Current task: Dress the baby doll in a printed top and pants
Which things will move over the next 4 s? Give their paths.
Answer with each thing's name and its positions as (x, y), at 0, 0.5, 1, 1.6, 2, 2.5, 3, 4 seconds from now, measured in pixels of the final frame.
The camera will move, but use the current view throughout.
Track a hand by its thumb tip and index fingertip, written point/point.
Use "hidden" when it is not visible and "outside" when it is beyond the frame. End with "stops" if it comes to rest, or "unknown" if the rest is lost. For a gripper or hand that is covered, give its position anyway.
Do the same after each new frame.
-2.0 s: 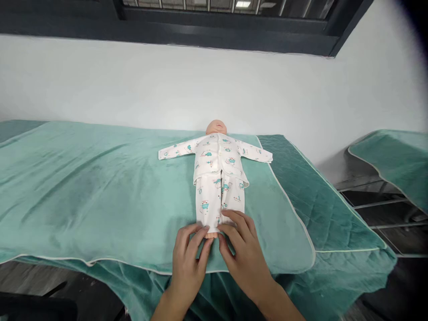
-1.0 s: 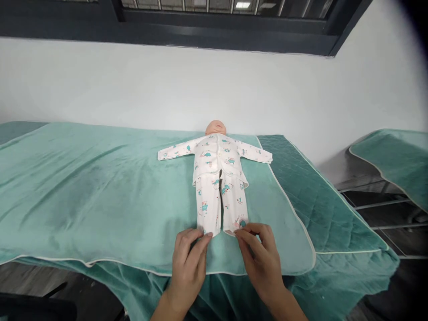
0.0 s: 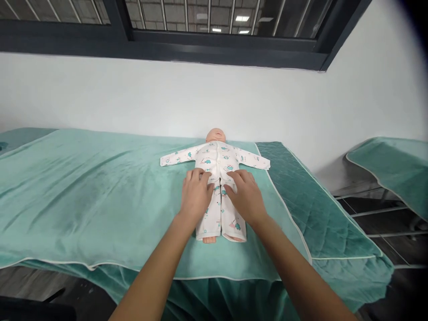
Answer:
left hand: (212, 183)/(212, 176) (216, 185)/(219, 187) (195, 164)/(197, 167) (203, 154)/(205, 157) (184, 153)/(188, 154) (169, 154)/(173, 152) (168, 159)/(168, 154) (173, 155)/(164, 150)
right hand: (229, 185)/(226, 176) (225, 185)/(221, 188) (242, 166)/(242, 168) (235, 155)/(230, 159) (247, 157)/(242, 157) (256, 160)/(253, 155) (257, 162)/(254, 156) (253, 167)/(253, 160)

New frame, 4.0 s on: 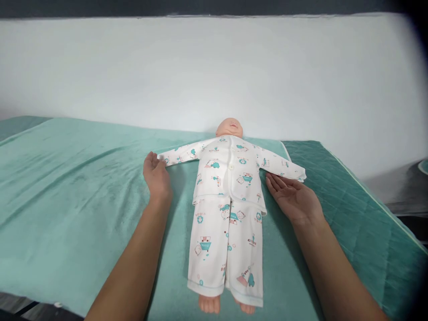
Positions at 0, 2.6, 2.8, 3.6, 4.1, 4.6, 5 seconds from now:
printed baby top: (229, 169) (227, 171) (227, 171) (227, 171) (227, 171) (227, 177) (227, 177)
crumpled cream garment: hidden (103, 271) (175, 260) (317, 207) (330, 226) stops

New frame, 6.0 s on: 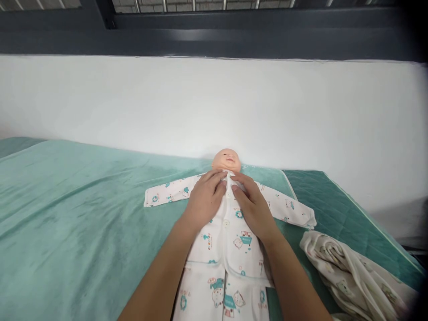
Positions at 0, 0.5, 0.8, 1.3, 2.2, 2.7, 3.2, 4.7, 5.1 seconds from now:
left hand: (224, 181)/(231, 173) (222, 182)/(231, 173) (221, 184)/(232, 175) (221, 185)/(234, 181) (222, 193)/(229, 192) (221, 203)/(228, 197) (221, 202)/(229, 196) (223, 203)/(235, 197) (224, 203)/(235, 197)
right hand: (236, 187)/(231, 178) (234, 188)/(228, 178) (235, 187)/(233, 172) (235, 188)/(230, 172) (240, 198)/(234, 193) (236, 220)/(230, 206) (233, 222)/(225, 202) (236, 219)/(226, 202) (237, 219)/(229, 207)

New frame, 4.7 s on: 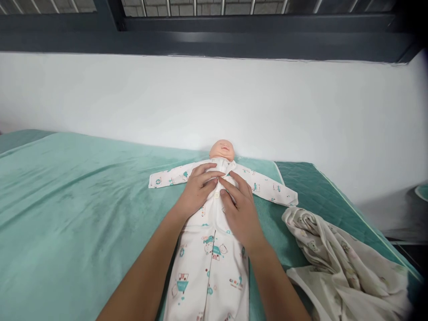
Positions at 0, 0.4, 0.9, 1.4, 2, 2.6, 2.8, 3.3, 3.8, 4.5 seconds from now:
left hand: (216, 180)/(226, 175) (216, 179)/(226, 174) (215, 180)/(227, 177) (212, 180)/(223, 175) (212, 181)/(216, 181) (218, 197)/(218, 199) (218, 197)/(217, 200) (217, 197)/(216, 200) (218, 199)/(217, 200) (218, 194)/(216, 194)
right hand: (225, 191)/(218, 179) (226, 191)/(220, 182) (228, 191)/(225, 182) (229, 191)/(228, 186) (228, 193)/(216, 181) (224, 197)/(224, 195) (223, 197)/(222, 197) (223, 198)/(222, 198) (223, 198)/(222, 200) (225, 197)/(226, 196)

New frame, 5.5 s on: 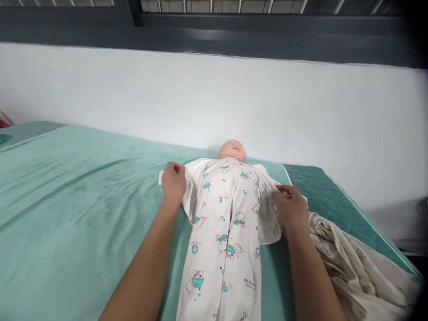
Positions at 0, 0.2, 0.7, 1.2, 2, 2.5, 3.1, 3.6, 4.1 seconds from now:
baby doll: (232, 151) (232, 151) (232, 151) (232, 151) (233, 151) (249, 144) (237, 152) (232, 151) (232, 151)
printed baby top: (192, 189) (264, 207) (263, 210) (265, 209) (193, 202) (198, 200) (194, 203) (192, 201) (269, 205)
left hand: (182, 169)/(183, 169) (197, 172)/(204, 166) (198, 172)/(207, 162) (194, 170)/(201, 163) (191, 169)/(196, 164) (183, 171)/(190, 168) (192, 173)/(195, 162) (186, 173)/(189, 163) (190, 172)/(197, 159)
right hand: (276, 193)/(276, 187) (268, 188)/(271, 178) (259, 171)/(254, 170) (264, 169)/(259, 166) (201, 176)/(199, 167) (218, 163)/(212, 159) (203, 172)/(197, 165) (254, 172)/(251, 166) (271, 178)/(266, 174)

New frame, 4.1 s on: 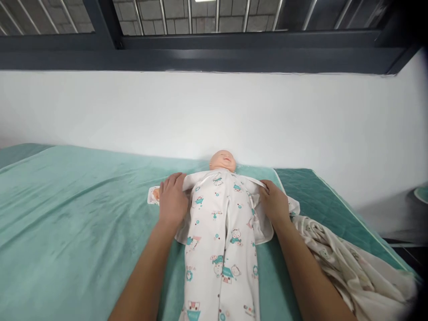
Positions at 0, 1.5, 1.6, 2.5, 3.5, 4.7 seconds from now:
baby doll: (223, 161) (216, 159) (215, 158) (207, 158) (213, 166) (213, 166)
printed baby top: (261, 218) (258, 215) (257, 215) hidden (272, 215) (272, 215)
printed baby pants: (222, 251) (222, 251) (222, 251) (222, 251) (222, 251) (214, 274)
left hand: (181, 189)/(188, 175) (252, 183)/(252, 180) (250, 183)/(251, 178) (246, 182)/(246, 173) (203, 187)/(206, 174) (206, 192)/(202, 204)

